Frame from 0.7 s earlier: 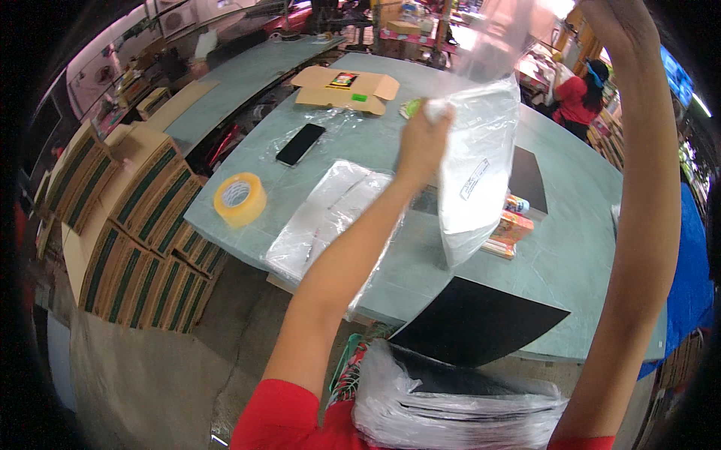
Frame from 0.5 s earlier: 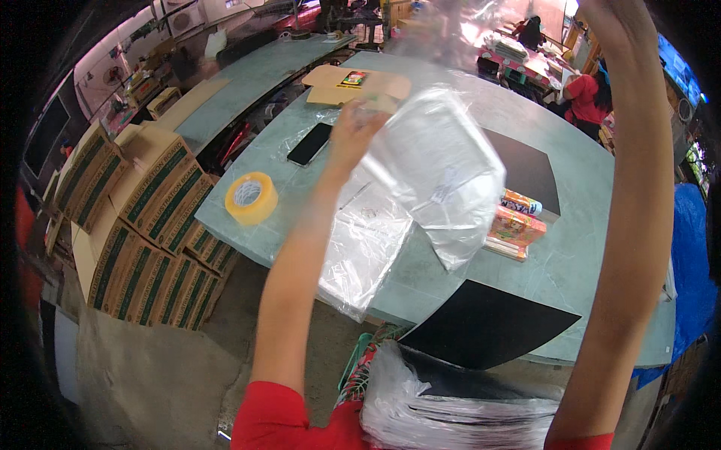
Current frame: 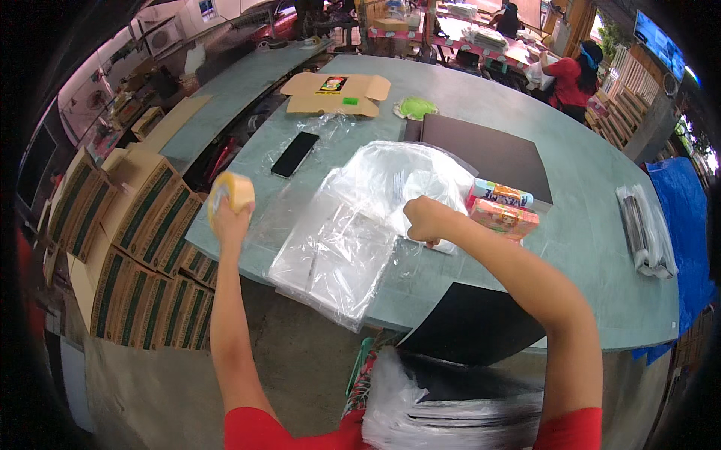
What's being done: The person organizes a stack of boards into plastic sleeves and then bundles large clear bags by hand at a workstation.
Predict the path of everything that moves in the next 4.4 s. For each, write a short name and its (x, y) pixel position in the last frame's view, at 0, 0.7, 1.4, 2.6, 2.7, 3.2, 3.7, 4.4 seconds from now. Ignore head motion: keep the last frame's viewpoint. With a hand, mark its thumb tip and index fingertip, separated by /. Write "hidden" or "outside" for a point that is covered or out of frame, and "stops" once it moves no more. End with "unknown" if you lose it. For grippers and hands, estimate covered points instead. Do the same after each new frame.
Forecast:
folded bundle of large translucent white bags: (408, 189) (410, 194) (457, 140) (492, 204) (498, 205) (494, 208) (493, 213) (514, 261)
roll of yellowish packing tape: (231, 197) (326, 221) stops
left hand: (252, 208)/(232, 198) (396, 193)/(395, 182) (384, 193)/(382, 185) (504, 232)/(498, 214) (509, 245)/(505, 227) (498, 234)/(493, 201) (504, 214)/(494, 210) (419, 204)/(423, 197)
right hand: (412, 232)/(416, 227) (431, 174)/(448, 162) (490, 112)/(491, 111) (500, 256)/(495, 266) (489, 289)/(490, 298) (520, 238)/(510, 241) (511, 224)/(502, 223) (560, 307)/(554, 303)

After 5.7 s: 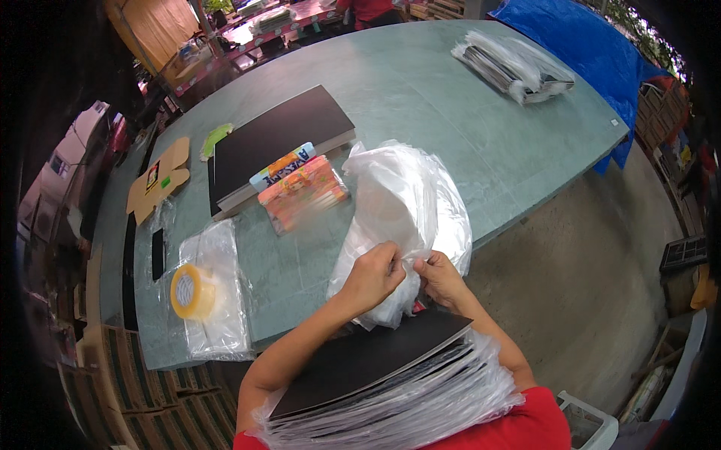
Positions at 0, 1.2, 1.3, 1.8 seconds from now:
folded bundle of large translucent white bags: (403, 225) (370, 216) (371, 210) (384, 220)
left hand: (397, 264)/(395, 256) (268, 225)/(278, 219) (278, 225)/(286, 221) (322, 237)/(323, 236)
right hand: (412, 260)/(403, 257) (374, 237)/(373, 230) (342, 285)/(332, 275) (334, 226)/(339, 229)

